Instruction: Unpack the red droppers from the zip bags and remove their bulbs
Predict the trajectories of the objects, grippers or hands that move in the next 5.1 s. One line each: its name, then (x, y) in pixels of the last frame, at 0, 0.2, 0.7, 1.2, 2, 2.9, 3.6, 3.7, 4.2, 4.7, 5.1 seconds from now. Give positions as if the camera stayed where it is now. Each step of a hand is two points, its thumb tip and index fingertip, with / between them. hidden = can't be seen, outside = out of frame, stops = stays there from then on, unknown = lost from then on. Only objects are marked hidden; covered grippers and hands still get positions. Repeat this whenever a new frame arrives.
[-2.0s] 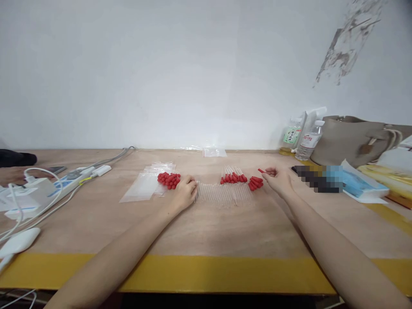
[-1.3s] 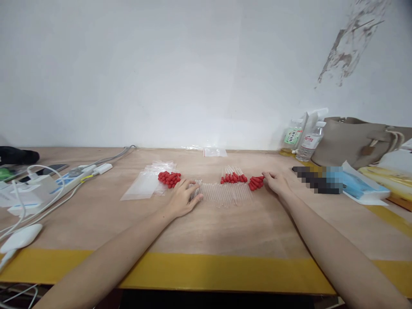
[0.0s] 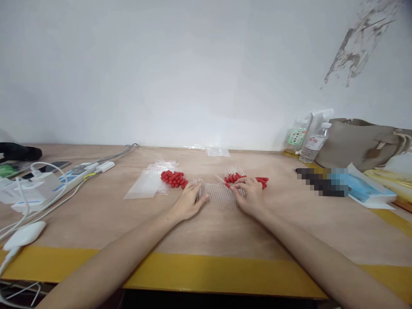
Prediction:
red rubber bulb: (229, 185) (220, 196) (218, 202) (222, 203) (266, 169) (260, 178) hidden hidden hidden hidden hidden
clear dropper tube: (220, 179) (211, 194) (210, 202) (213, 202) (199, 184) hidden hidden hidden hidden hidden hidden
red rubber bulb: hidden hidden hidden hidden hidden hidden (241, 177) (237, 171) (221, 197) (222, 201) (228, 197)
clear dropper tube: hidden hidden hidden hidden hidden hidden (236, 170) (230, 166) (212, 197) (214, 202) (213, 198)
left hand: (207, 195)/(206, 180) (208, 196)/(211, 187) (211, 201)/(212, 202) (211, 201)/(209, 205) (200, 185)/(204, 185) (207, 198)/(206, 189) (206, 197)/(207, 189) (206, 196)/(207, 186) (210, 199)/(214, 197) (212, 202)/(211, 204) (207, 196)/(205, 199)
right hand: (233, 187)/(232, 189) (226, 196)/(224, 195) (216, 203)/(218, 204) (220, 204)/(220, 204) (267, 171)/(268, 168) (260, 171)/(259, 173) (239, 172)/(242, 177) (238, 171)/(241, 176) (225, 199)/(225, 198) (222, 202)/(222, 203) (232, 196)/(228, 196)

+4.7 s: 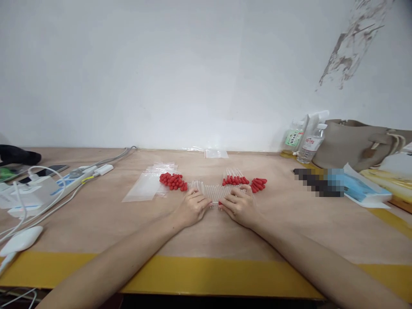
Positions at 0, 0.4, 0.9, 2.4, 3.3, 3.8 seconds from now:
red rubber bulb: (221, 203) (227, 199) (267, 167) hidden hidden hidden
clear dropper tube: (213, 203) (213, 199) (202, 185) hidden hidden hidden
red rubber bulb: hidden hidden hidden (246, 180) (221, 200) (221, 204)
clear dropper tube: hidden hidden hidden (242, 174) (213, 200) (213, 204)
left hand: (211, 203)/(210, 205) (206, 198)/(204, 201) (201, 188)/(207, 185) (208, 198)/(211, 193) (211, 200)/(215, 197) (211, 203)/(209, 206)
right hand: (222, 203)/(222, 204) (231, 197)/(227, 197) (268, 171)/(267, 165) (246, 177)/(249, 180) (221, 202)/(218, 201) (222, 204)/(222, 206)

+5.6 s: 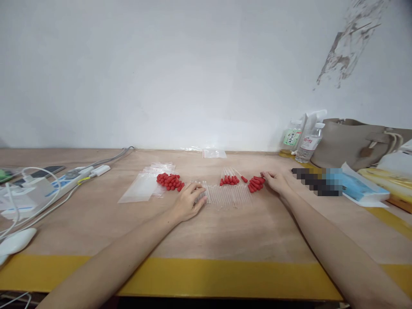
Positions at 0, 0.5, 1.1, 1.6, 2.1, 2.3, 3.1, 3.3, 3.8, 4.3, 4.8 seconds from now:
red rubber bulb: (244, 179) (244, 179) (226, 173) (219, 205) (222, 203) (244, 178) (260, 172) (259, 177) (258, 177) hidden hidden
clear dropper tube: (238, 173) (238, 173) (215, 174) (211, 203) (211, 202) (180, 182) (188, 188) hidden hidden hidden hidden
red rubber bulb: hidden hidden hidden hidden hidden hidden hidden hidden hidden (237, 179) (228, 170)
clear dropper tube: hidden hidden hidden hidden hidden hidden hidden hidden hidden (233, 173) (221, 163)
left hand: (205, 197)/(208, 191) (205, 196)/(206, 189) (201, 193)/(200, 176) (206, 204)/(208, 203) (200, 200)/(197, 204) (183, 184)/(186, 185) (191, 188)/(191, 182) (192, 189)/(192, 184) (191, 189)/(192, 184) (194, 191)/(195, 187) (195, 191)/(196, 180)

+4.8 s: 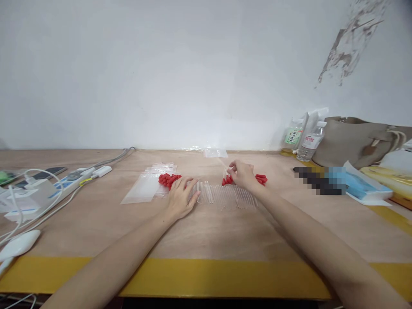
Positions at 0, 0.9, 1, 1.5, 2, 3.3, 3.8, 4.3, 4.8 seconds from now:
red rubber bulb: (230, 170) (222, 207) (222, 207) (255, 173) (254, 181) hidden hidden hidden hidden
clear dropper tube: (223, 163) (213, 207) (213, 207) (210, 187) (216, 190) hidden hidden hidden hidden
red rubber bulb: hidden hidden hidden hidden hidden (238, 178) (232, 174) (226, 199) (224, 205)
clear dropper tube: hidden hidden hidden hidden hidden (234, 171) (224, 168) (217, 197) (216, 205)
left hand: (198, 191)/(198, 181) (210, 206)/(208, 209) (209, 206)/(206, 211) (203, 193)/(210, 189) (217, 201)/(220, 201) (215, 204)/(217, 194) (211, 195)/(216, 184) (216, 200)/(219, 198) (216, 205)/(216, 206)
right hand: (231, 172)/(230, 170) (221, 208)/(224, 210) (223, 208)/(223, 209) (255, 176)/(251, 174) (253, 184)/(253, 186) (237, 175)/(240, 180) (234, 177)/(236, 182) (223, 205)/(223, 200) (224, 207)/(227, 208)

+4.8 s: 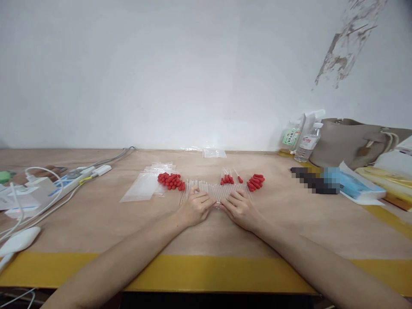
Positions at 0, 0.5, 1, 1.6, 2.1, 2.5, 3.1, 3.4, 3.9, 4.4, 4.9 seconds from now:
red rubber bulb: (221, 203) (231, 197) (261, 172) (257, 176) hidden hidden hidden hidden hidden hidden hidden
clear dropper tube: (214, 203) (215, 197) (211, 185) hidden hidden hidden hidden hidden hidden hidden hidden
red rubber bulb: (240, 179) (240, 179) (240, 179) (240, 179) (239, 178) (228, 177) (223, 202) (225, 203) (225, 202) (228, 200) (261, 171)
clear dropper tube: (236, 173) (236, 173) (236, 173) (236, 173) (234, 172) (219, 170) (216, 201) (217, 203) (217, 202) (219, 201) (205, 181)
left hand: (214, 203)/(213, 204) (209, 196)/(208, 198) (208, 191)/(217, 186) (220, 203)/(220, 194) (213, 205)/(212, 193) (216, 206)/(216, 188) (214, 201)/(212, 202) (215, 202)/(209, 205) (213, 199)/(208, 207) (209, 196)/(209, 206) (204, 185)/(210, 180)
right hand: (221, 205)/(224, 206) (232, 195)/(230, 194) (265, 173)/(264, 170) (260, 170)/(260, 173) (238, 179)/(241, 178) (233, 178)/(235, 180) (223, 202)/(223, 204) (224, 204)/(227, 205) (231, 203)/(222, 202) (238, 202)/(227, 201) (263, 174)/(261, 170)

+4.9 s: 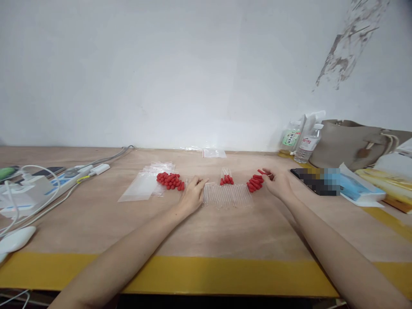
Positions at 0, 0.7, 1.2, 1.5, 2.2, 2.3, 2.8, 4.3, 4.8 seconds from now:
red rubber bulb: hidden hidden (232, 178) (229, 178) (227, 195) (225, 199) (224, 202) (254, 176) (256, 177)
clear dropper tube: hidden hidden (228, 172) (225, 172) (219, 194) (217, 199) (216, 202) (215, 186) (216, 192)
left hand: (204, 185)/(210, 180) (220, 211)/(223, 192) (219, 208)/(225, 195) (219, 208)/(222, 192) (216, 198)/(222, 194) (216, 198)/(221, 197) (214, 200)/(217, 203) (215, 193)/(220, 194) (220, 205)/(221, 192)
right hand: (264, 175)/(261, 171) (263, 172)/(263, 174) (230, 172)/(232, 176) (228, 177)/(229, 179) (228, 196)/(225, 197) (227, 200)/(224, 199) (223, 205)/(223, 206) (255, 179)/(256, 178) (256, 177)/(257, 179)

